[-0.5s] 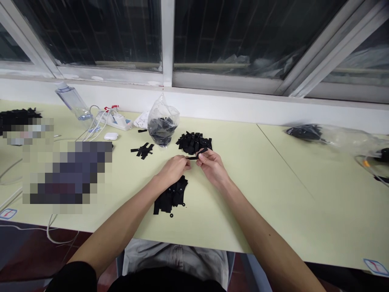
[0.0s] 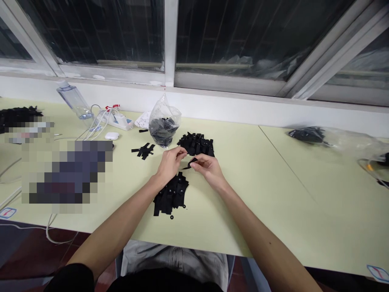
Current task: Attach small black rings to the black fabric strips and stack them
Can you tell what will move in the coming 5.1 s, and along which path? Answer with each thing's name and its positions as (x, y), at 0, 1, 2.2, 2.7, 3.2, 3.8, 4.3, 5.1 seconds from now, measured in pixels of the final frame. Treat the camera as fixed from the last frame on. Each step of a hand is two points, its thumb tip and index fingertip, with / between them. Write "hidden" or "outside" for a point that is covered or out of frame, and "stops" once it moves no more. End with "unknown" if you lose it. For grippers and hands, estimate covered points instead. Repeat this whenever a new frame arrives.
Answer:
black fabric strip: (191, 162) (196, 157) (194, 160) (212, 148) hidden hidden hidden hidden
black fabric strip: hidden hidden hidden hidden hidden (188, 174) (192, 162) (181, 152)
left hand: (185, 155)/(188, 155) (193, 157)/(195, 157) (193, 159)/(196, 160) (188, 156)/(193, 156) (181, 150)/(184, 148) (188, 155)/(192, 154) (194, 158)/(195, 157) (181, 147)/(183, 149)
right hand: (192, 164)/(192, 161) (199, 158)/(197, 158) (197, 158)/(199, 162) (215, 143)/(216, 144) (186, 179)/(184, 177) (194, 176)/(194, 175) (199, 157)/(198, 156) (199, 166)/(199, 165)

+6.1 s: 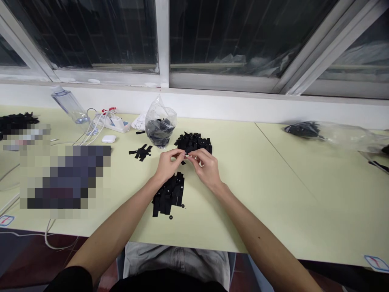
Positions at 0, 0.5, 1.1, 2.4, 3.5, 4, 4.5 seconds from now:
black fabric strip: (185, 158) (187, 161) (188, 164) (188, 165) (190, 172) (191, 172) (189, 164)
left hand: (185, 154)/(188, 155) (188, 158)/(191, 159) (188, 156)/(190, 159) (187, 160)/(190, 163) (188, 165)/(183, 167) (190, 174)/(187, 171) (192, 163)/(186, 158)
right hand: (191, 157)/(188, 157) (193, 157)/(190, 160) (192, 158)/(193, 159) (195, 160)/(191, 164) (195, 168)/(193, 171) (193, 172)/(191, 173) (195, 164)/(194, 165)

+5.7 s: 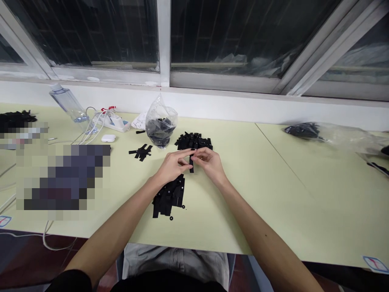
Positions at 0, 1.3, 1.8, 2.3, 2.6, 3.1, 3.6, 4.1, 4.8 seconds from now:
black fabric strip: (191, 164) (191, 163) (191, 164) (192, 164) (194, 163) (215, 145) stops
left hand: (191, 166)/(197, 152) (182, 162)/(186, 162) (188, 157)/(190, 157) (188, 157)/(190, 158) (189, 159)/(192, 158) (183, 152)/(187, 149) (183, 155)/(185, 156) stops
right hand: (192, 157)/(194, 155) (190, 160)/(192, 159) (191, 159)/(193, 159) (192, 157)/(194, 160) (194, 158)/(194, 157) (212, 145)/(213, 146) (215, 147)/(215, 148) (201, 152)/(199, 153) (184, 175)/(184, 174)

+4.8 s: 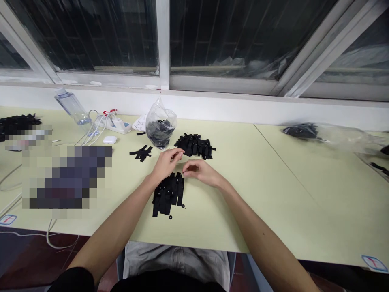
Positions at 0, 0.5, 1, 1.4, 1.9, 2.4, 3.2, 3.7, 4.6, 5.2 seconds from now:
black fabric strip: (182, 177) (188, 166) (188, 157) (189, 153) (189, 157) (189, 158) (185, 162) (185, 162) (188, 161) (187, 160)
left hand: (183, 154)/(185, 154) (190, 160)/(191, 158) (186, 158)/(188, 158) (184, 155)/(186, 155) (187, 158)/(190, 157) (187, 159)/(191, 157) (188, 157)/(190, 158) (187, 158)/(190, 160) (187, 160)/(190, 163) (188, 158)/(191, 158)
right hand: (183, 175)/(183, 175) (192, 158)/(192, 158) (191, 158)/(191, 157) (195, 155)/(195, 155) (192, 158)/(189, 159) (192, 158)/(190, 159) (193, 159)/(191, 160) stops

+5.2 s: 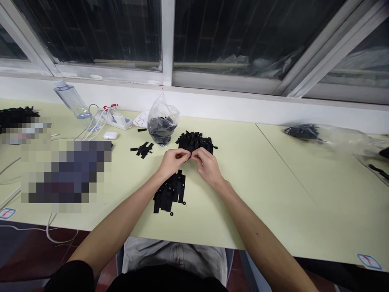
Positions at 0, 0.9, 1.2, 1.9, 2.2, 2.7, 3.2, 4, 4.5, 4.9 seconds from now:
black fabric strip: (188, 157) (186, 166) (185, 161) (183, 156) (184, 156) (190, 152) (190, 154) (191, 156) (194, 157) (191, 161)
left hand: (190, 155)/(193, 156) (190, 164)/(188, 164) (186, 156)/(189, 158) (178, 155)/(189, 157) (184, 154)/(192, 153) (187, 158)/(194, 150) (188, 159)/(196, 149) (190, 160)/(197, 150) (185, 152)/(190, 145) (187, 161)/(188, 162)
right hand: (196, 157)/(192, 161) (194, 161)/(191, 163) (193, 163)/(191, 163) (194, 161)/(192, 163) (196, 156)/(194, 157) (194, 155)/(194, 155) (193, 155)/(194, 155) (192, 155)/(194, 155) (197, 151)/(200, 151) (193, 155)/(195, 154)

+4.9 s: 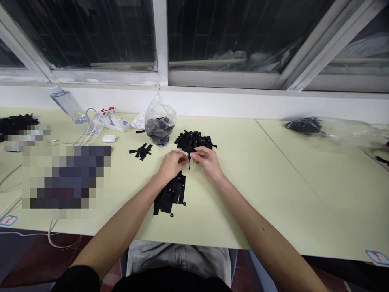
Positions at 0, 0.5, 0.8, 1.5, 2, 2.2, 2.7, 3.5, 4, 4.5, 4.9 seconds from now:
black fabric strip: (190, 161) (189, 161) (189, 161) (190, 159) (191, 160) (190, 161) (190, 161) (190, 163) (203, 139) hidden hidden
small black ring: (185, 161) (186, 159) (187, 158) (188, 154) (189, 154) (189, 154) (190, 155) hidden hidden hidden hidden
left hand: (185, 161)/(187, 162) (183, 161)/(185, 161) (181, 159)/(184, 161) (186, 155)/(190, 154) (187, 155)/(190, 154) (187, 154)/(190, 154) (187, 156)/(190, 155) (189, 157)/(192, 156) (180, 150)/(183, 146) (173, 146)/(176, 142) (173, 146)/(175, 142)
right hand: (190, 155)/(193, 153) (191, 154)/(194, 152) (191, 155)/(194, 154) (192, 155)/(193, 154) (193, 155)/(193, 155) (193, 156)/(191, 155) (192, 155)/(192, 155) (194, 157)/(191, 157) (203, 138)/(202, 142) (179, 165)/(178, 167) (180, 170)/(180, 172)

